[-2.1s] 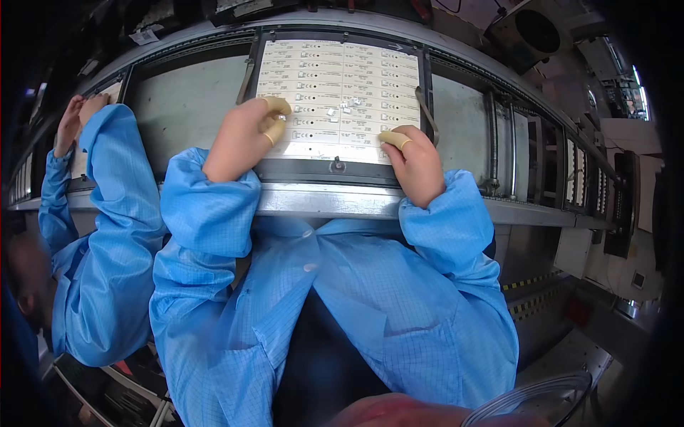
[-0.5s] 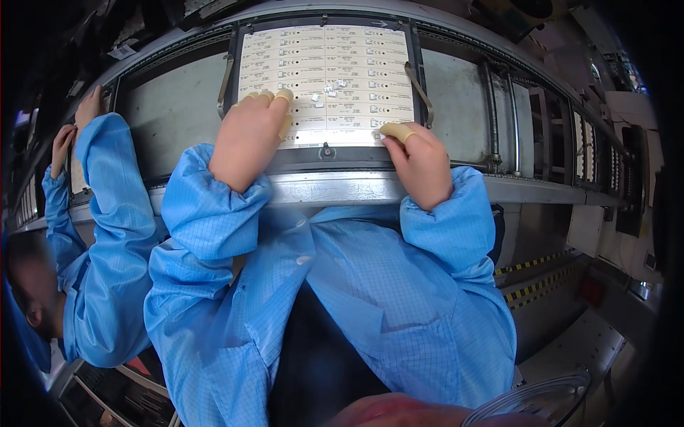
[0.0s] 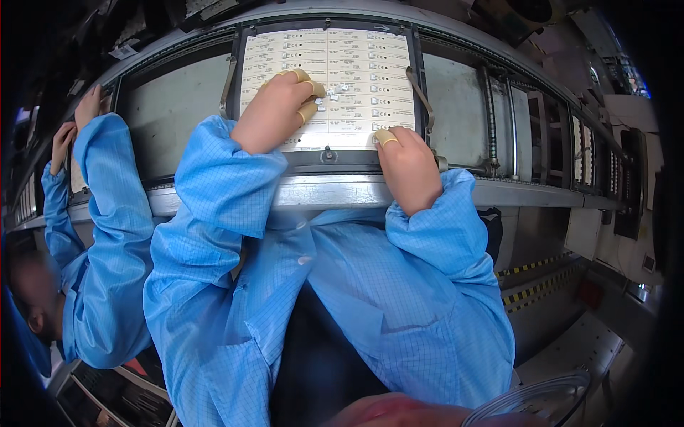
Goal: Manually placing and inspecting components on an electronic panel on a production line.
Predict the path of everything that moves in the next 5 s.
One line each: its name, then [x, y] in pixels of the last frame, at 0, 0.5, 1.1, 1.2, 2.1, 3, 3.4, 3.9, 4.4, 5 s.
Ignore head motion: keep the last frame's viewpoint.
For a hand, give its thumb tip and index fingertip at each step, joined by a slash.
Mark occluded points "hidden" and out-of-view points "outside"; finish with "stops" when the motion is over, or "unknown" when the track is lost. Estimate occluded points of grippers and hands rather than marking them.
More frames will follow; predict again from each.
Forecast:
small white connector: [318, 104] [282, 97] [272, 106] [273, 109] [286, 117] [300, 106] [300, 106] hidden hidden hidden
left hand: [311, 104]/[318, 94] [277, 104]/[281, 91] [267, 111]/[270, 99] [266, 116]/[269, 105] [282, 127]/[286, 115] [227, 101]/[233, 88] [223, 106]/[225, 95] [229, 114]/[231, 104] [246, 116]/[247, 108] [218, 125]/[222, 117]
right hand: [380, 148]/[381, 141] [380, 143]/[380, 134] [371, 102]/[368, 87] [358, 85]/[353, 72] [370, 119]/[370, 109] [301, 137]/[297, 129] [340, 103]/[340, 83] outside outside outside

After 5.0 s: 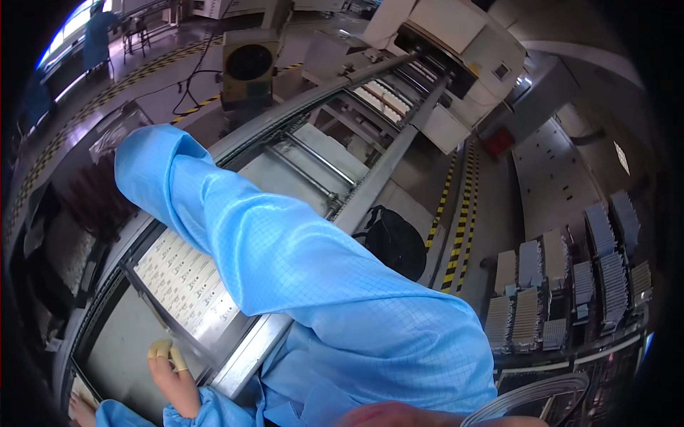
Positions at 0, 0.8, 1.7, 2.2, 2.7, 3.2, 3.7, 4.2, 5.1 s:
red and black hold-down bar: hidden [239, 276] [240, 223] [244, 224] [246, 223] [246, 222] [239, 233] stops
left hand: [173, 353]/[170, 345] [207, 279]/[210, 267] [216, 233]/[201, 190] [230, 229]/[230, 195] [264, 233]/[228, 193] [263, 231]/[225, 188] [145, 261]/[134, 249] [151, 277]/[145, 270] [185, 246]/[193, 245]
right hand: [125, 171]/[130, 161] [277, 312]/[252, 286] [259, 238]/[241, 211] [255, 201]/[256, 185] [246, 191]/[257, 184] [249, 222]/[256, 211] [162, 170]/[156, 155] [153, 159]/[146, 150] [228, 263]/[197, 233]

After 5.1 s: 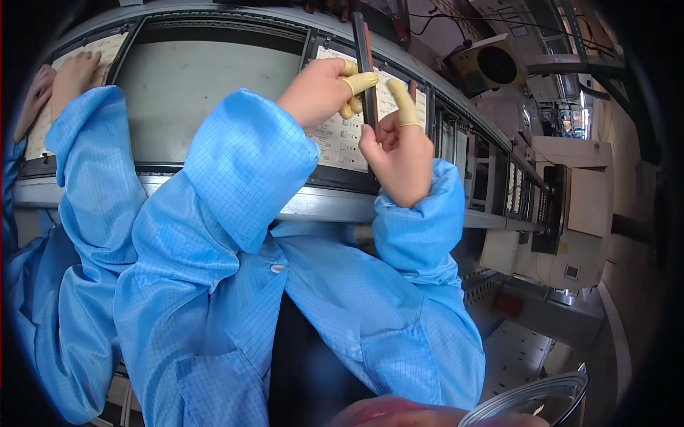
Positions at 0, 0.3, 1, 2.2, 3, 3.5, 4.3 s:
black carrier tray with white circuit panel: [369, 115] [369, 115] [369, 115] [440, 141] [491, 173] [499, 181] [499, 181]
black carrier tray with cream circuit panel: [68, 98] [68, 98] [68, 98] [68, 98] [73, 87] [74, 90] [301, 107]
red and black hold-down bar: [367, 88] [365, 96] [352, 110] [499, 178] stops
left hand: [373, 81]/[369, 89] [374, 86]/[372, 94] [317, 65]/[301, 64] [375, 145]/[366, 134] [90, 132]/[69, 139] [88, 139]/[70, 152] [327, 243]/[334, 219]
right hand: [373, 130]/[391, 88] [366, 133]/[373, 102] [344, 129]/[359, 100] [376, 160]/[417, 132] [464, 188]/[482, 189] [455, 180]/[473, 178] [389, 150]/[396, 134]

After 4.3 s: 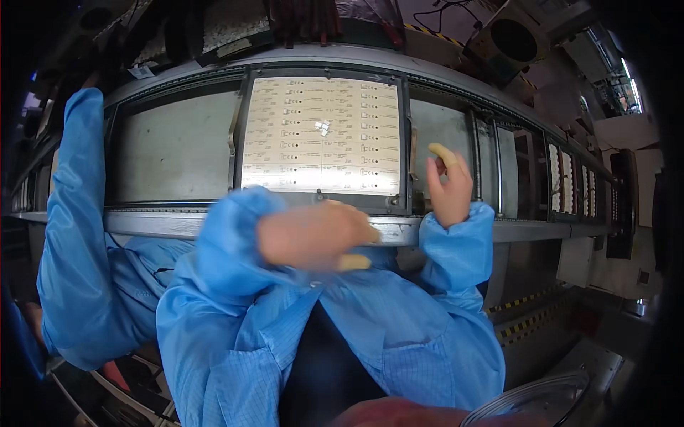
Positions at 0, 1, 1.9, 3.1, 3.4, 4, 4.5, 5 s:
left hand: [361, 265]/[371, 240] [319, 125]/[327, 114] [284, 136]/[290, 128] [295, 131]/[296, 122] [336, 129]/[329, 119] [292, 127]/[296, 118] [292, 143]/[298, 133] [292, 145]/[300, 134]
right hand: [430, 162]/[433, 144] [394, 151]/[396, 143] [383, 150]/[381, 139] [381, 149]/[378, 140] [378, 149]/[374, 139] [330, 131]/[328, 120] [390, 158]/[386, 146] [390, 161]/[388, 152]

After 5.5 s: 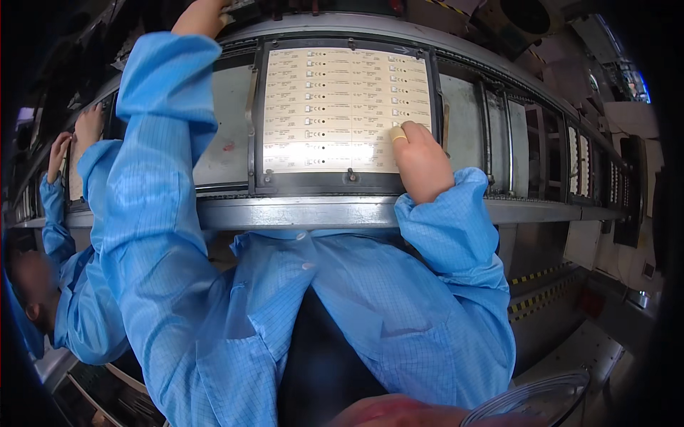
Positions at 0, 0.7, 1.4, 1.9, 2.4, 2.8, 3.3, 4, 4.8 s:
small white connector: hidden hidden hidden hidden [361, 128] [413, 149] [408, 149] [402, 150] hidden
small white connector: hidden hidden hidden hidden hidden [352, 136] [297, 121] [310, 131] [307, 130]
left hand: [227, 15]/[229, 0] outside/[215, 5] [194, 1]/[194, 1] [354, 136]/[368, 120] [322, 150]/[326, 131] [351, 143]/[352, 130] [293, 129]/[299, 112] [304, 134]/[310, 125] [304, 135]/[310, 125]
right hand: [403, 151]/[401, 145] [418, 149]/[418, 132] [424, 154]/[423, 142] [410, 154]/[409, 141] [366, 138]/[364, 126] [413, 154]/[412, 146] [409, 155]/[407, 144] [408, 157]/[406, 148] [369, 128]/[364, 117]

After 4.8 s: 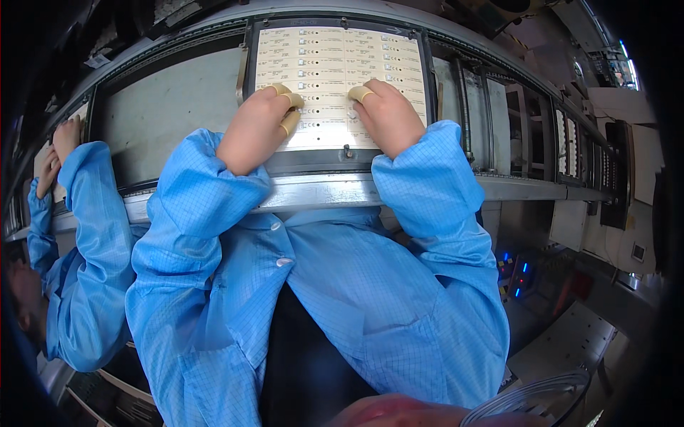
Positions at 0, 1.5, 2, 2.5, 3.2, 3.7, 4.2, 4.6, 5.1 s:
small white connector: hidden hidden hidden hidden [304, 107] [322, 123] [331, 137] [338, 157] [345, 149]
left hand: [294, 116]/[299, 105] [156, 12]/[169, 3] [173, 7]/outside outside [296, 114]/[301, 97] [310, 133]/[312, 107] [237, 55]/[239, 40] [237, 64]/[239, 50] [240, 67]/[243, 56]
right hand: [360, 107]/[354, 96] [373, 127]/[373, 112] [338, 127]/[332, 118] [325, 130]/[319, 121] [317, 112]/[311, 93] [322, 129]/[319, 118] [343, 145]/[337, 134] [350, 154]/[346, 144] [361, 136]/[354, 126]

